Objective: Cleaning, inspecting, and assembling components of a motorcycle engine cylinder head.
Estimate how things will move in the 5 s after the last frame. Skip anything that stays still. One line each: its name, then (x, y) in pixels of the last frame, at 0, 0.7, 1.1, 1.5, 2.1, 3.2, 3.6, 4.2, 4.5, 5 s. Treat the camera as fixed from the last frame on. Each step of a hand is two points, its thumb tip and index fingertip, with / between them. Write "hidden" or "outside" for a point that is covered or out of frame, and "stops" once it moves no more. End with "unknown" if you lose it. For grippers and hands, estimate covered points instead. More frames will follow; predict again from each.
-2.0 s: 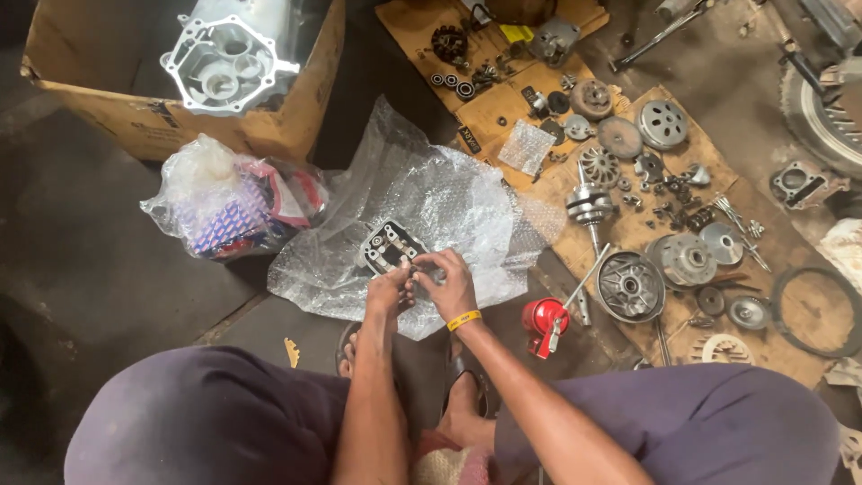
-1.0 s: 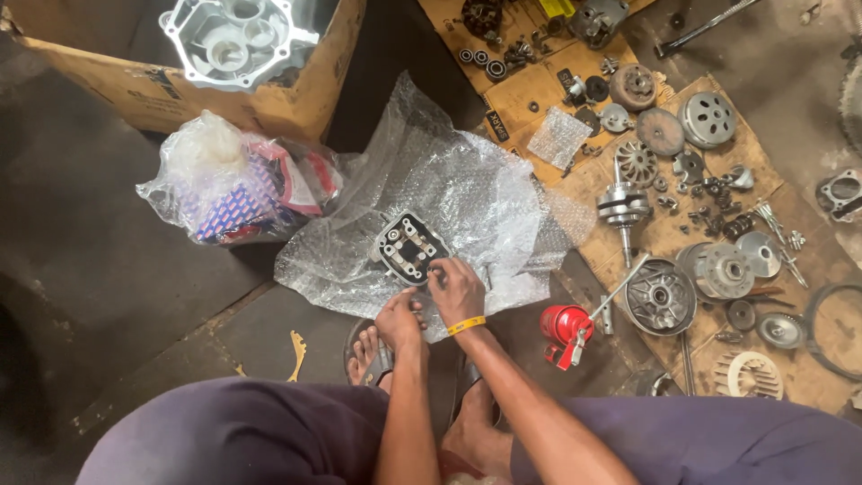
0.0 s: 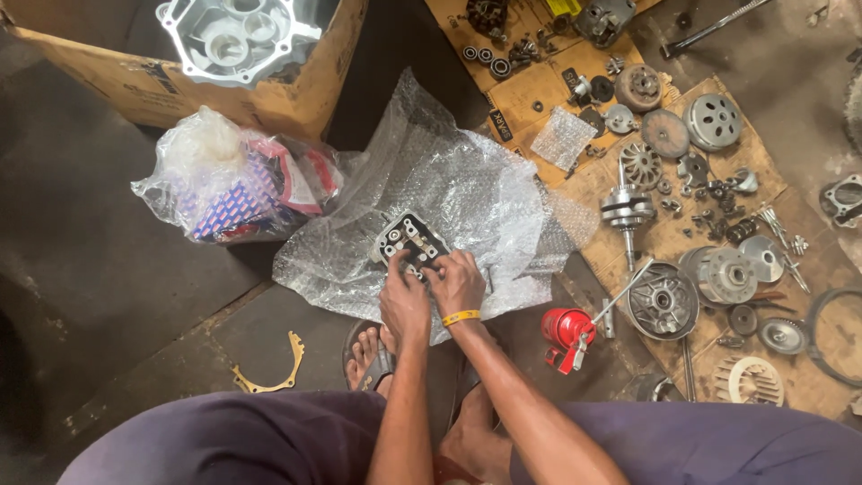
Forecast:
left hand: (408, 272)/(403, 251) (411, 267)/(410, 255) (408, 270)/(406, 254) (400, 288)/(383, 248) (392, 287)/(385, 248) (392, 291)/(387, 250) (394, 294)/(387, 250) (391, 280)/(374, 234) (388, 259)/(382, 262) outside
right hand: (425, 271)/(436, 269) (428, 271)/(435, 267) (429, 269)/(436, 265) (424, 271)/(433, 268) (423, 271)/(431, 270) (426, 272)/(438, 270) (426, 272)/(437, 270) (433, 271)/(444, 271) (446, 397)/(441, 384) outside

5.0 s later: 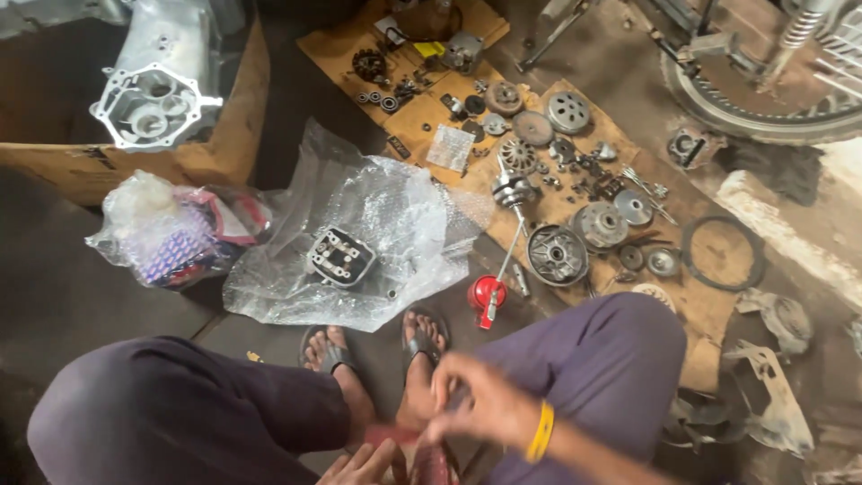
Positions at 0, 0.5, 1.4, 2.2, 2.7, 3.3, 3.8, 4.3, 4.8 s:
motorcycle cylinder head: (341, 257) (354, 261) (349, 256) (372, 199) (347, 225) (359, 246) (394, 251) (417, 267) (436, 291)
thin-stemmed engine valve: hidden hidden (412, 271) (412, 233) (448, 245) (449, 251) hidden hidden hidden
left hand: (390, 463)/(389, 463) (333, 294)/(348, 258) (363, 286)/(344, 258) (378, 225)/(352, 192) (334, 260)/(327, 216) (316, 286)/(332, 245) (383, 299)/(361, 238) (430, 330)/(384, 272) (430, 367)/(409, 284)
right hand: (434, 424)/(439, 401) (420, 272)/(414, 259) (420, 259)/(420, 252) (432, 225)/(435, 223) (491, 246)/(497, 239) (479, 264)/(492, 260) (467, 262)/(470, 257) (491, 284)/(449, 266) (510, 315)/(476, 281)

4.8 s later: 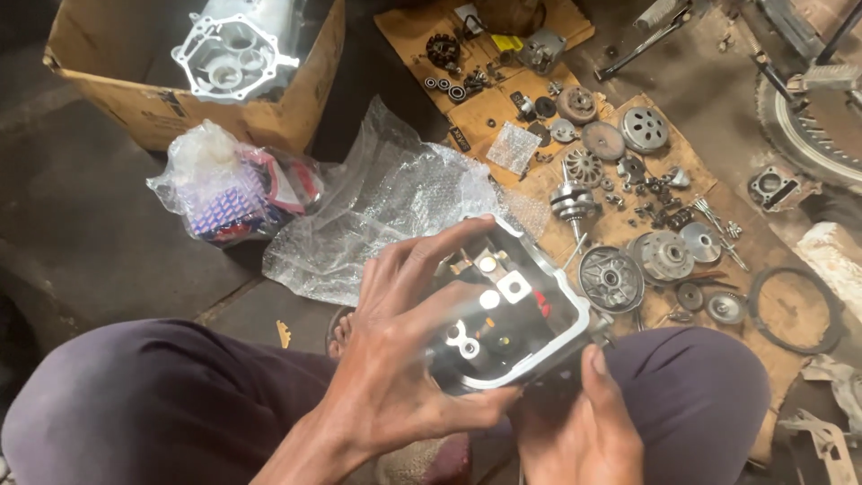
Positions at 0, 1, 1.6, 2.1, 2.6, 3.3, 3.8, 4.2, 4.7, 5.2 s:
motorcycle cylinder head: (505, 310) (484, 302) (446, 202) (405, 263) (374, 243) (357, 242) (359, 244) (399, 258) (400, 252) (391, 251)
left hand: (495, 398)/(488, 301) (483, 381)/(481, 298) (452, 206)/(421, 161) (393, 259)/(391, 242) (355, 233)/(360, 223) (339, 225)/(342, 223) (340, 225)/(343, 222) (376, 245)/(382, 238) (383, 235)/(389, 223) (367, 228)/(369, 212)
right hand: (588, 354)/(546, 307) (557, 310)/(522, 284) (472, 187)/(464, 196) (410, 250)/(422, 255) (423, 301)/(422, 285) (382, 262)/(391, 246) (384, 257)/(390, 240) (404, 270)/(418, 256) (436, 260)/(415, 251) (419, 263)/(424, 259)

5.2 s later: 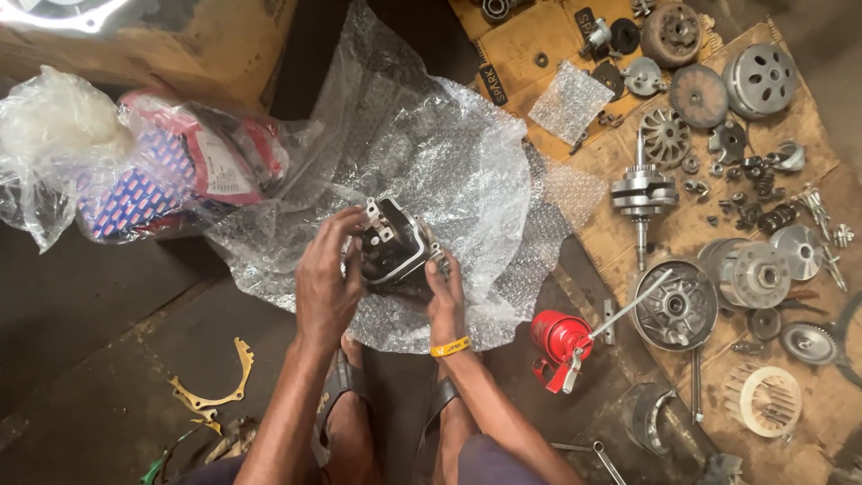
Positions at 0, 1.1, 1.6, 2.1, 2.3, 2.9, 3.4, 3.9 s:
red and beige rag: hidden (392, 418) (389, 383) (445, 402) (460, 407) stops
valve coil spring: hidden hidden hidden hidden hidden hidden (728, 262) (636, 286)
left hand: (359, 242)/(362, 219) outside/(372, 465) (360, 419)/(369, 367) unknown

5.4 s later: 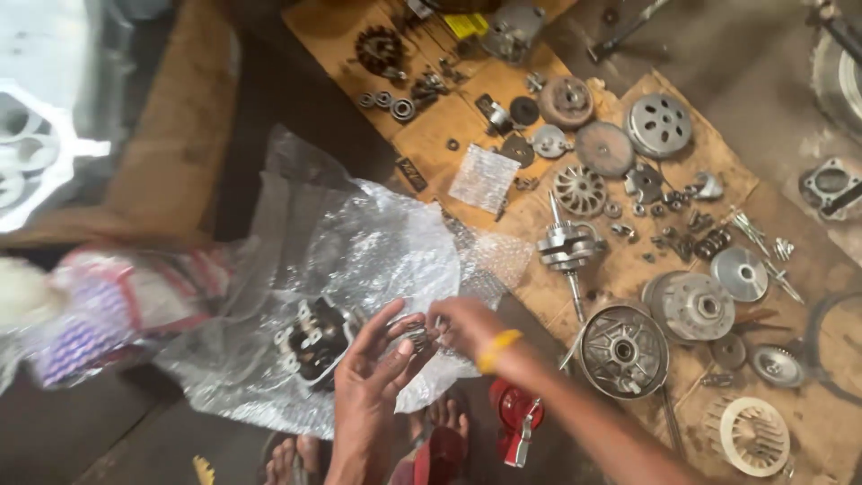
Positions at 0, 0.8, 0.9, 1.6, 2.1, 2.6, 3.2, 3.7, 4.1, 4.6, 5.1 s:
valve coil spring: (428, 331) outside outside (435, 372) hidden hidden hidden hidden hidden hidden hidden
left hand: (413, 347)/(401, 307) outside outside unknown
right hand: (447, 330)/(433, 317) outside/(443, 481) outside (466, 394)/(457, 373) (353, 361)/(347, 351) (352, 361)/(349, 351) (349, 359)/(341, 342) (536, 267)/(523, 263) (471, 383)/(447, 357) (542, 360)/(517, 346) (658, 208)/(646, 202)

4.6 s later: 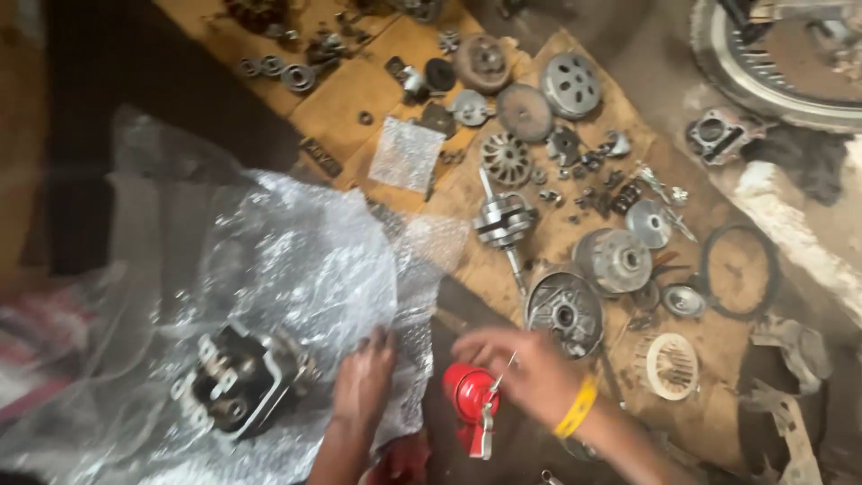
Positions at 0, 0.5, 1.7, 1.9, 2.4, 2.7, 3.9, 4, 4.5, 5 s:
round valve spring retainer: hidden hidden (399, 395) (401, 392) (396, 392) (400, 385) (452, 365) (442, 354) (394, 300) (352, 253)
tiny metal valve keeper: hidden hidden hidden hidden hidden (522, 283) (544, 288) (531, 311) (422, 324) (495, 237)
left hand: (380, 360)/(389, 337) (401, 358)/(403, 338) (404, 407)/(394, 384) (405, 408)/(395, 382) (401, 409)/(390, 381) (408, 402)/(395, 374) (459, 384)/(449, 346) (467, 374)/(457, 333) (428, 341)/(424, 311) (352, 263)/(357, 242)
right hand: (491, 357)/(462, 345) (580, 173)/(568, 168) (578, 199)/(588, 198) (579, 199)/(583, 198) (585, 201)/(582, 197) (530, 278)/(528, 268) (564, 290)/(558, 276) (539, 314)/(537, 301) (433, 330)/(435, 320) (502, 243)/(496, 235)

